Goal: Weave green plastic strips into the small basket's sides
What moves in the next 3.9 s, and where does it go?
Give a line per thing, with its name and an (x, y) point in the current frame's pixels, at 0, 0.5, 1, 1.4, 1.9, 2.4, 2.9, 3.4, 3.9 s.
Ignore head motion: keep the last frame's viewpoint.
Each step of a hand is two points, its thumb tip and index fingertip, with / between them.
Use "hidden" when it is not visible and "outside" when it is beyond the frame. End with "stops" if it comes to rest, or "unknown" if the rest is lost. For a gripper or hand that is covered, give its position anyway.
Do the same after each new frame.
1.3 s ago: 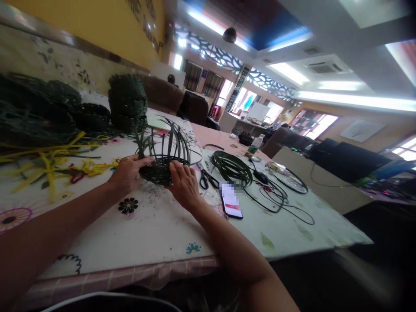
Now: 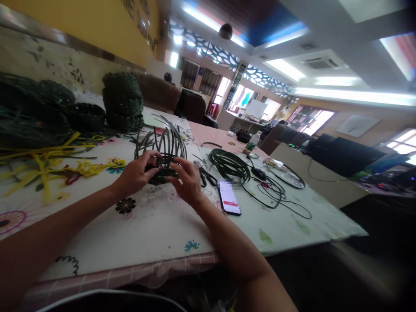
long green plastic strip: hidden hidden (192, 154) (207, 124) (204, 177) (200, 158) (197, 158) (183, 144) hidden
left hand: (158, 169)/(160, 157) (164, 172)/(163, 167) (164, 170)/(161, 172) (167, 172)/(162, 174) (166, 171)/(164, 172) (161, 165)/(159, 166) (162, 168)/(161, 170) (160, 167)/(157, 170) (158, 165)/(154, 168)
right hand: (166, 175)/(168, 166) (168, 172)/(169, 173) (180, 165)/(182, 170) (187, 158)/(189, 161) (177, 163)/(175, 154) (183, 161)/(182, 164) (174, 172)/(167, 171) (170, 172)/(167, 169) (164, 179)/(163, 174)

